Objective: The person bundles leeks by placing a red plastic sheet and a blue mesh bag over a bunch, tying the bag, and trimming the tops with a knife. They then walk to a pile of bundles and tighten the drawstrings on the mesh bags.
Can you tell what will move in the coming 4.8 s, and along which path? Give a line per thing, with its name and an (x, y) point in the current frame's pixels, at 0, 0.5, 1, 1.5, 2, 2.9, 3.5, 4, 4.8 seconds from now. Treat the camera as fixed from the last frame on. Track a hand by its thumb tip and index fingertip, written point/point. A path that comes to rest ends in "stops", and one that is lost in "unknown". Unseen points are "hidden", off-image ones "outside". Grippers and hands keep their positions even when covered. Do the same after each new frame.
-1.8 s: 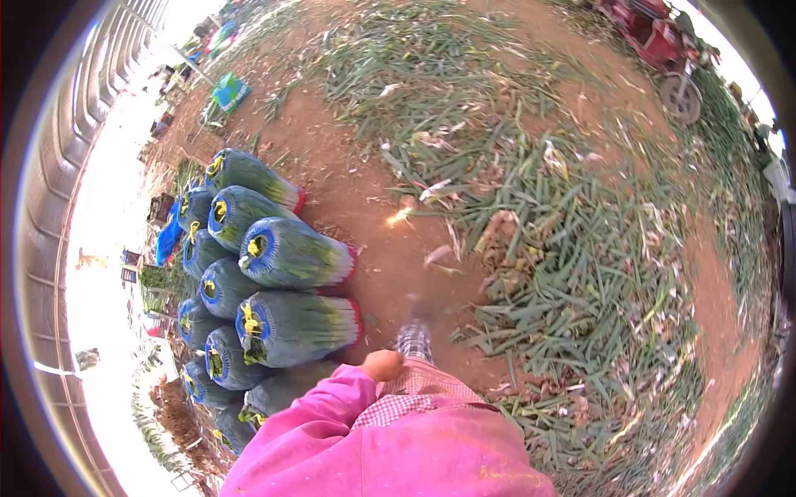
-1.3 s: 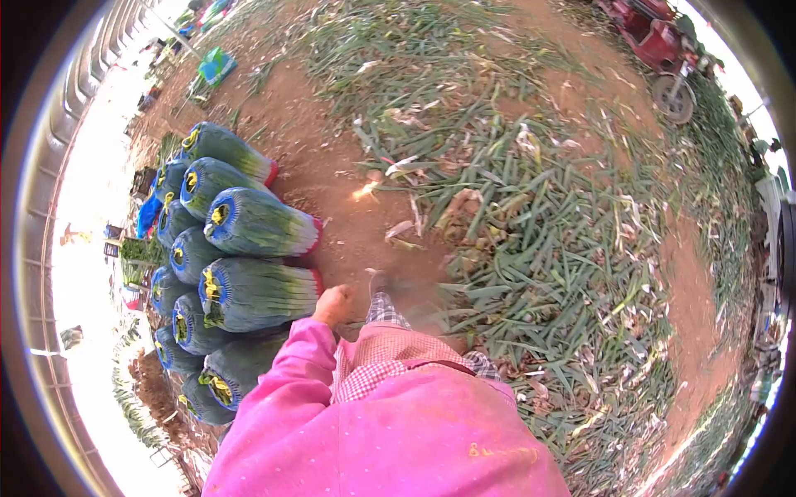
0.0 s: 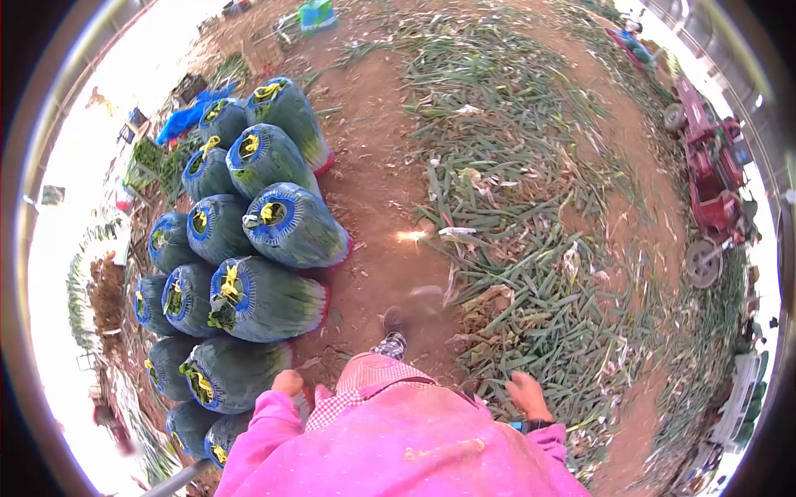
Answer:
left hand: (300, 378)/(299, 381) (350, 356)/(352, 357) (396, 350)/(393, 351) (397, 309)/(391, 309) (323, 214)/(323, 220) (404, 162)/(404, 169) (409, 154)/(406, 160) (362, 115)/(362, 123) (361, 107)/(362, 114)
right hand: (508, 384)/(514, 375) (517, 336)/(520, 327) (582, 364)/(583, 362) (586, 346)/(588, 348) (515, 158)/(519, 158) (594, 206)/(596, 212) (577, 144)/(578, 149) (512, 104)/(515, 108) (465, 37)/(466, 40)

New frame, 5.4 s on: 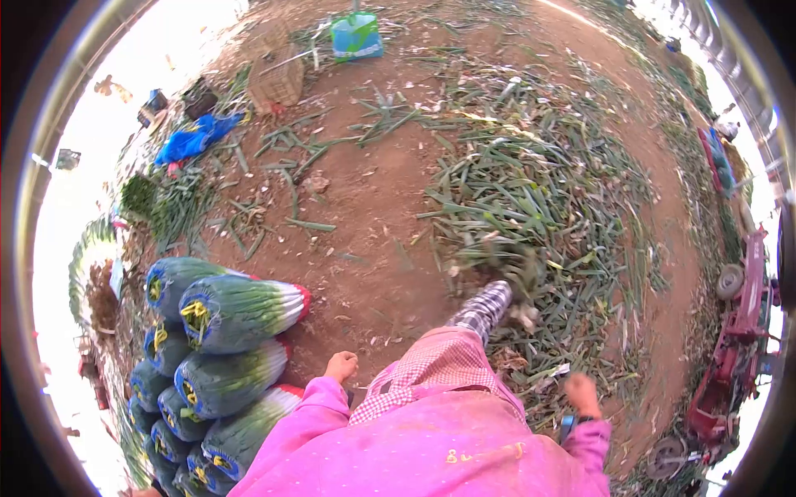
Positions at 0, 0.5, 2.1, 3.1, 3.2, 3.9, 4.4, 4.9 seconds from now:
left hand: (353, 361)/(356, 361) (332, 377)/(334, 381) (216, 270)/(222, 274) (411, 362)/(412, 355) (405, 359)/(409, 353) outside outside (235, 478)/(238, 478)
right hand: (568, 385)/(570, 381) (507, 347)/(505, 345) (209, 134)/(215, 133) (231, 343)/(231, 337) (242, 359)/(243, 354) (252, 463)/(253, 458) (231, 478)/(223, 476) (233, 470)/(236, 467)

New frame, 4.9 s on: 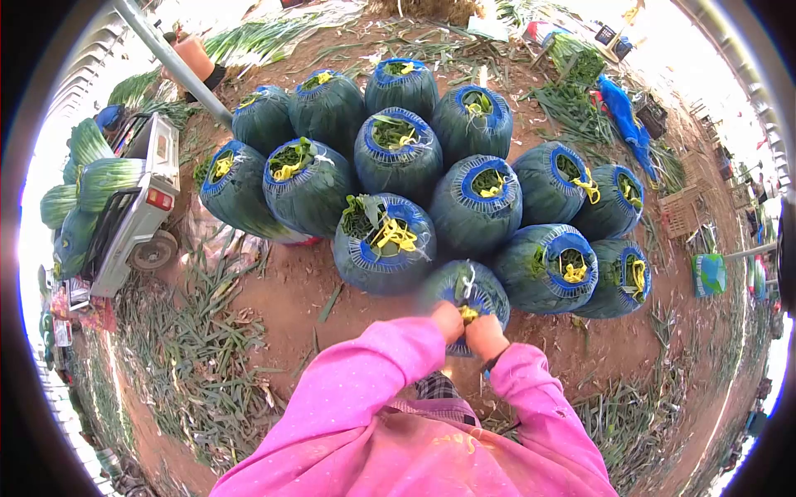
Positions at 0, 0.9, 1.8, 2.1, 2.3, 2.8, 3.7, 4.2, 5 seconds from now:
leek bundle in blue mesh bag: (464, 298) (272, 316) (245, 264) stops
leek bundle in blue mesh bag: (546, 268) (546, 268) (546, 268) (546, 268) (546, 268) (545, 264) (415, 355) (309, 328) (299, 283)
left hand: (448, 333)/(444, 334) (221, 345)/(222, 347) (205, 263)/(202, 261) (209, 261)/(206, 253) (342, 276)/(344, 268) (564, 297)/(563, 287) (432, 409)/(424, 406) (289, 360)/(289, 359) (270, 303)/(271, 298)
right hand: (470, 334)/(473, 336) (238, 331)/(244, 331) (264, 290)/(261, 279) (403, 352)/(406, 343) (527, 329)/(534, 316) (580, 282)/(578, 282) (439, 402)/(440, 392) (300, 346)/(299, 341) (281, 295)/(276, 285)

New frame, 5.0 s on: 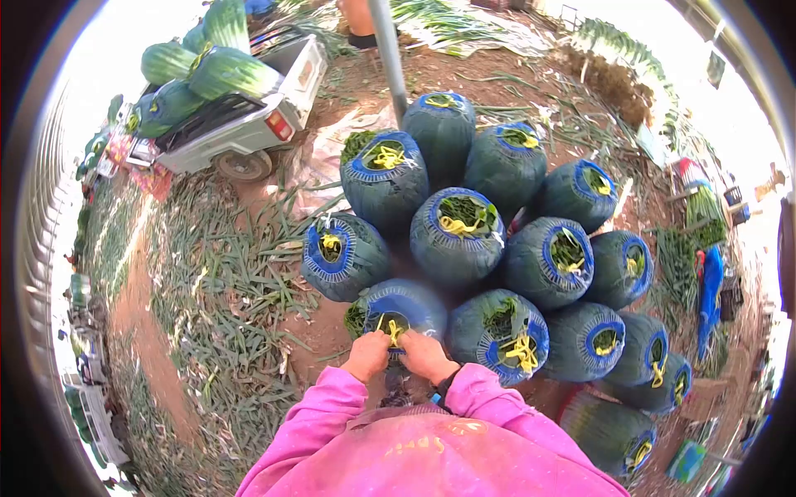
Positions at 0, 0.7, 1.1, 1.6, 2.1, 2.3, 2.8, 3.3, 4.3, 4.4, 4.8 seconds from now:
left hand: (383, 351)/(386, 347) (368, 400)/(370, 379) outside/(376, 491) (364, 482)/(362, 477) (378, 347)/(382, 342) (367, 353)/(368, 350) (375, 336)/(373, 332) (396, 358)/(397, 353) (636, 454)/(640, 452) (639, 448)/(639, 445) (633, 446)/(632, 441)
right hand: (403, 356)/(403, 344) outside (542, 495)/(546, 494) (526, 472)/(530, 470) (391, 361)/(393, 353) (388, 363)/(392, 363) (394, 346)/(396, 344) (446, 419)/(451, 410) (627, 475)/(637, 468) (629, 464)/(636, 458) (618, 467)/(619, 466)

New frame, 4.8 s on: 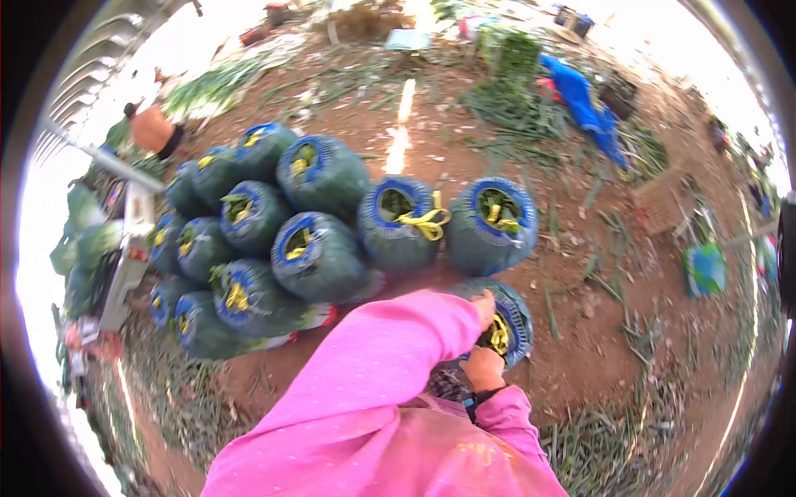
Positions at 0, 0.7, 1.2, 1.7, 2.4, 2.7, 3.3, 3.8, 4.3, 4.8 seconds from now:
leek bundle in blue mesh bag: (493, 323) (427, 366) (309, 391) (266, 370) (264, 368) stops
leek bundle in blue mesh bag: (491, 225) (491, 225) (491, 225) (491, 225) (491, 225) (491, 225) (491, 225) (492, 220) (472, 278) (380, 370)
left hand: (475, 324)/(471, 317) (391, 428)/(391, 424) (262, 435)/(266, 437) (227, 408)/(228, 407) (227, 404)/(225, 401) (230, 408)/(224, 401) (320, 373)/(317, 366) (488, 221)/(485, 221) (473, 319)/(472, 321) (396, 399)/(396, 398)
right hand: (461, 362)/(472, 359) (435, 424)/(440, 418) (274, 414)/(276, 410) (231, 382)/(230, 379) (244, 382)/(238, 381) (239, 390)/(229, 386) (495, 313)/(495, 308) (518, 219)/(519, 220) (510, 308)/(510, 309) (423, 363)/(425, 359)

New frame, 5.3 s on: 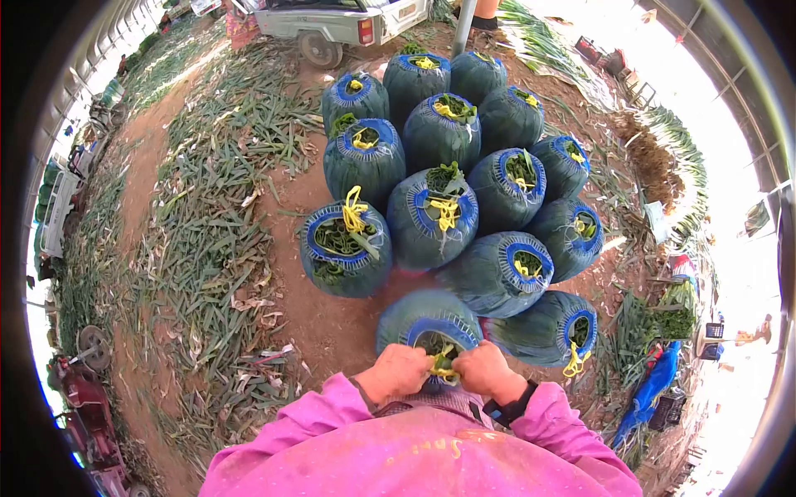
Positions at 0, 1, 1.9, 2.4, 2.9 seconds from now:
leek bundle in blue mesh bag: (429, 335) (465, 322) (557, 362) hidden hidden
left hand: (427, 374)/(422, 369) (425, 332)/(434, 319) (579, 378)/(574, 377) (646, 340)/(641, 336) (663, 296)/(659, 295)
right hand: (464, 372)/(466, 372) (525, 418)/(524, 416) (572, 463)/(570, 462) (592, 464)/(587, 466) (649, 405)/(645, 408)

